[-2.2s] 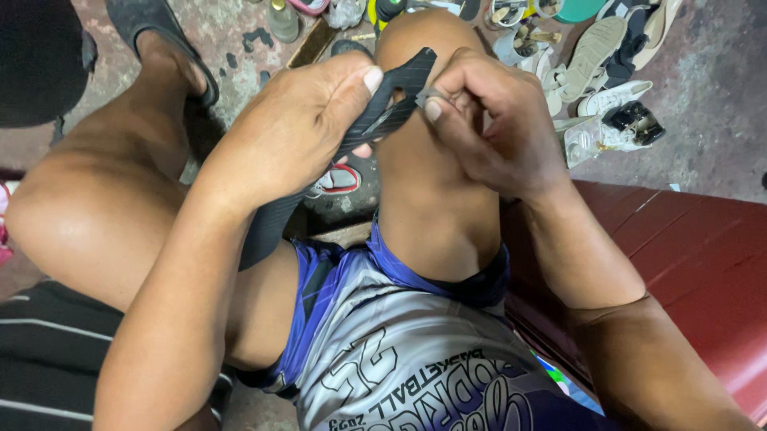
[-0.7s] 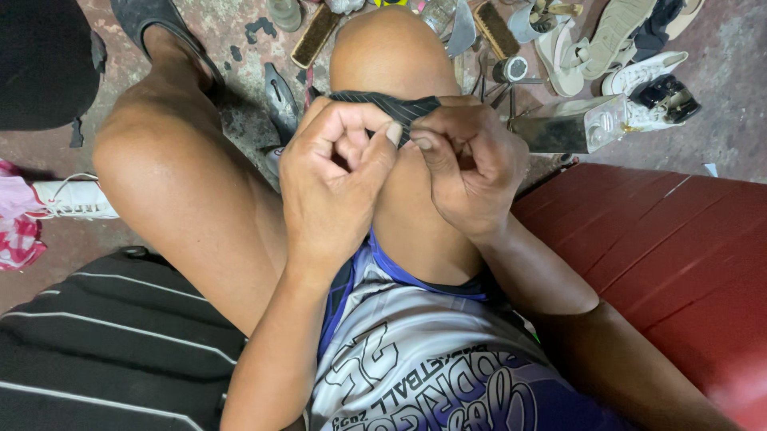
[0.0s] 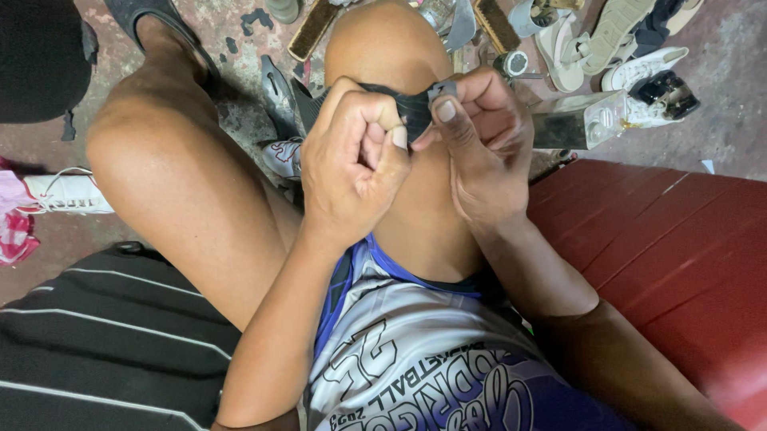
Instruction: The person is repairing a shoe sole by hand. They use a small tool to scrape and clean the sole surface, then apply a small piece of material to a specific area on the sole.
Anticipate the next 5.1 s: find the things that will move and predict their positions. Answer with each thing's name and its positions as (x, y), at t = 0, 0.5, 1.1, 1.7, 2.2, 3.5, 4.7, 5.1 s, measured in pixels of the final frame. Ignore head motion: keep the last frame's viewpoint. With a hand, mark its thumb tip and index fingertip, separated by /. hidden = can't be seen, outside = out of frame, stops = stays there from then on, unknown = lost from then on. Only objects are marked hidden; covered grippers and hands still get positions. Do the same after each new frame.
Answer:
black ribbed rubber sole piece: (386, 96) (373, 95) (369, 94) (368, 97) (338, 101) (327, 59) (336, 66) (340, 72)
small metal razor blade: (442, 92) (428, 127) (425, 98) (422, 70) (408, 95) (379, 109) (389, 105) (381, 114)
left hand: (403, 129)/(393, 124) (407, 126)/(398, 117) (406, 125)/(401, 114) (378, 131)/(379, 153) (337, 159)/(349, 145) (344, 93)/(334, 74) (350, 93)/(343, 90) (352, 94)/(342, 99)
right hand: (444, 104)/(443, 102) (432, 135)/(450, 132) (427, 122)/(444, 124) (441, 74)/(450, 77) (409, 108)/(416, 105) (378, 114)/(398, 116) (394, 114)/(411, 117) (381, 119)/(402, 115)

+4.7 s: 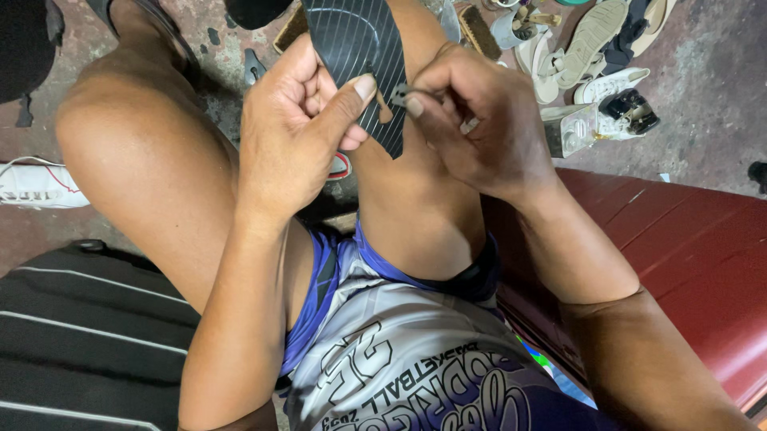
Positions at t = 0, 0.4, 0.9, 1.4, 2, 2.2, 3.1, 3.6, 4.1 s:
black ribbed rubber sole piece: (357, 50) (360, 57) (367, 61) (370, 60) (370, 63) (370, 63) (361, 60) (363, 62) (367, 63)
left hand: (369, 78)/(362, 75) (370, 80)/(360, 84) (373, 80)/(348, 97) (375, 80)/(343, 104) (376, 82)/(350, 99) (375, 83)/(354, 97) (369, 87)/(362, 80) (370, 86)/(358, 89) (374, 85)/(367, 74)
right hand: (408, 103)/(426, 107) (396, 108)/(417, 105) (395, 112)/(419, 112) (402, 113)/(420, 109) (403, 113)/(424, 113) (404, 109)/(426, 115) (412, 108)/(432, 116) (402, 111)/(427, 112) (401, 115)/(425, 113)

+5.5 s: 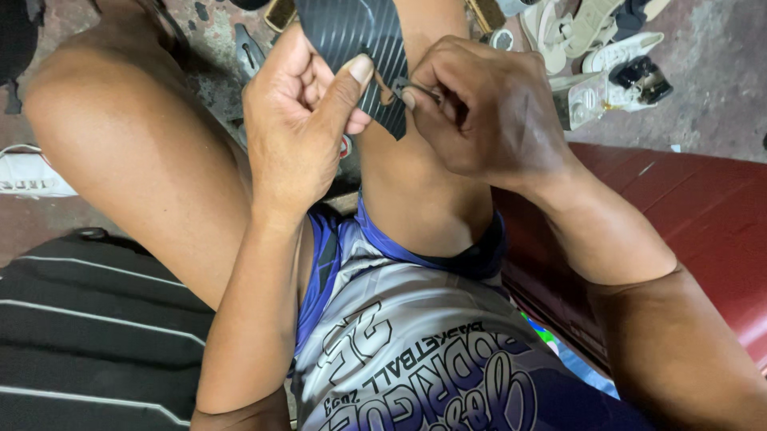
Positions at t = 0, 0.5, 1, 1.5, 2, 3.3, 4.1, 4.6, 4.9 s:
black ribbed rubber sole piece: (355, 36) (329, 45) (317, 65) (307, 60) (313, 48) (318, 44) (298, 56) (313, 58) (312, 58)
left hand: (364, 62)/(356, 53) (361, 83)/(346, 66) (361, 94)/(337, 73) (350, 96)/(329, 74) (353, 86)/(333, 66) (358, 75)/(336, 50) (354, 93)/(329, 78) (357, 92)/(334, 79) (358, 93)/(336, 83)
right hand: (408, 96)/(433, 102) (411, 93)/(430, 97) (407, 97)/(425, 101) (411, 91)/(432, 96) (397, 90)/(420, 93) (403, 92)/(427, 97) (401, 98)/(417, 103) stops

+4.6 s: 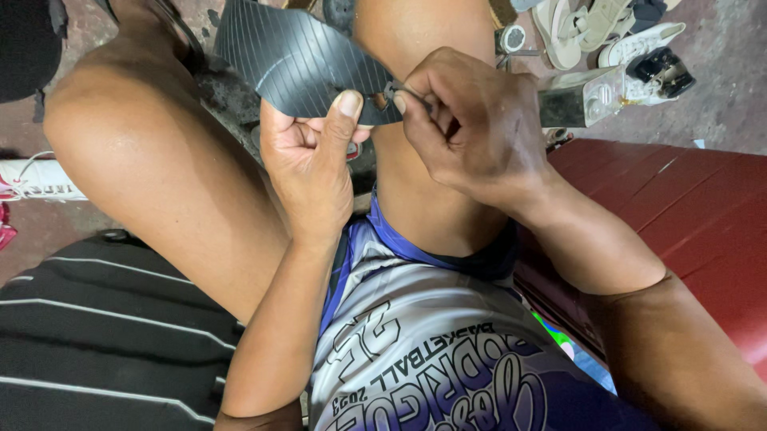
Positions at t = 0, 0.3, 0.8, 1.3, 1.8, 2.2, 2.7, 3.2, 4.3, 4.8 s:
black ribbed rubber sole piece: (306, 66) (304, 66) (302, 71) (331, 71) (376, 100) (341, 104) (320, 105) (316, 102) (332, 108) (341, 112)
small metal razor blade: (397, 90) (396, 95) (400, 91) (417, 46) (414, 60) (413, 69) (373, 85) (373, 85) (384, 93) (390, 97)
left hand: (352, 98)/(328, 85) (353, 98)/(331, 89) (350, 105)/(326, 88) (350, 113)/(340, 95) (380, 102)/(380, 63) (344, 93)/(341, 77) (335, 90)/(327, 73) (331, 88)/(327, 77) (348, 92)/(342, 87) (358, 94)/(351, 84)
right hand: (400, 100)/(419, 111) (396, 106)/(416, 112) (410, 95)/(429, 107) (421, 57)/(428, 61) (413, 59)/(434, 54) (419, 76)/(438, 68) (381, 90)/(399, 84) (378, 93)/(398, 86) (387, 101)/(406, 97) (389, 100)/(414, 101)

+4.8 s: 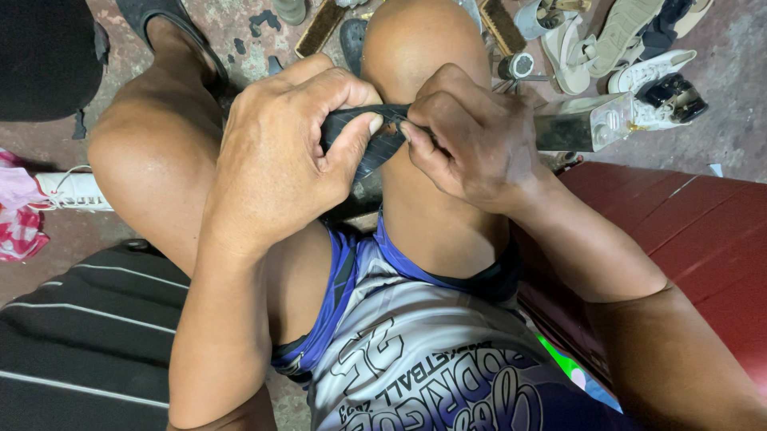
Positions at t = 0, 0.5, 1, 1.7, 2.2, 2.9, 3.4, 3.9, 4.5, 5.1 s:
black ribbed rubber sole piece: (357, 134) (355, 130) (354, 134) (359, 138) (361, 141) (368, 135) (369, 122) (370, 109) (370, 130) (380, 131)
small metal razor blade: (403, 120) (404, 114) (404, 116) (407, 116) (408, 115) (418, 75) (408, 44) (387, 49) (394, 53) (399, 44)
left hand: (373, 118)/(367, 110) (369, 116)/(365, 108) (370, 118)/(365, 109) (373, 121)/(369, 112) (374, 119)/(372, 110) (363, 112)/(363, 100) (356, 111)/(350, 91) (353, 125)/(359, 96) (359, 124)/(330, 75) (377, 105)/(377, 92)
right hand: (402, 122)/(426, 124) (409, 126)/(429, 123) (407, 124)/(426, 124) (415, 131)/(429, 130) (410, 124)/(434, 127) (419, 85)/(431, 87) (418, 54)/(418, 59) (396, 62)/(393, 58) (401, 62)/(405, 73) (406, 51)/(410, 60)

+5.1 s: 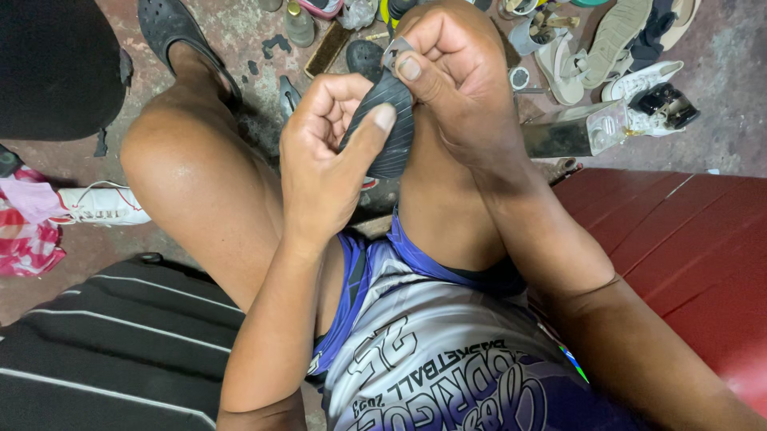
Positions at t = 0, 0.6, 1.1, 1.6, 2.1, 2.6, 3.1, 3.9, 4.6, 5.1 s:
black ribbed rubber sole piece: (382, 134) (361, 126) (354, 121) (356, 121) (355, 128) (359, 127) (358, 126) (356, 129) (361, 128) (365, 127)
small metal razor blade: (398, 55) (404, 55) (408, 69) (392, 99) (388, 106) (391, 106) (390, 114) hidden hidden hidden
left hand: (379, 110)/(379, 98) (392, 144)/(356, 76) (376, 138)/(356, 83) (384, 139)/(353, 90) (391, 153)/(368, 91) (393, 154)/(375, 93) (391, 148)/(372, 86) (390, 151)/(372, 89) stops
right hand: (405, 61)/(408, 69) (412, 63)/(414, 71) (412, 76)/(419, 83) (402, 105)/(418, 102) (396, 113)/(410, 105) (402, 116)/(421, 110) (402, 124)/(416, 118) (400, 118)/(415, 113) (397, 117)/(413, 112) (401, 123)/(423, 118)

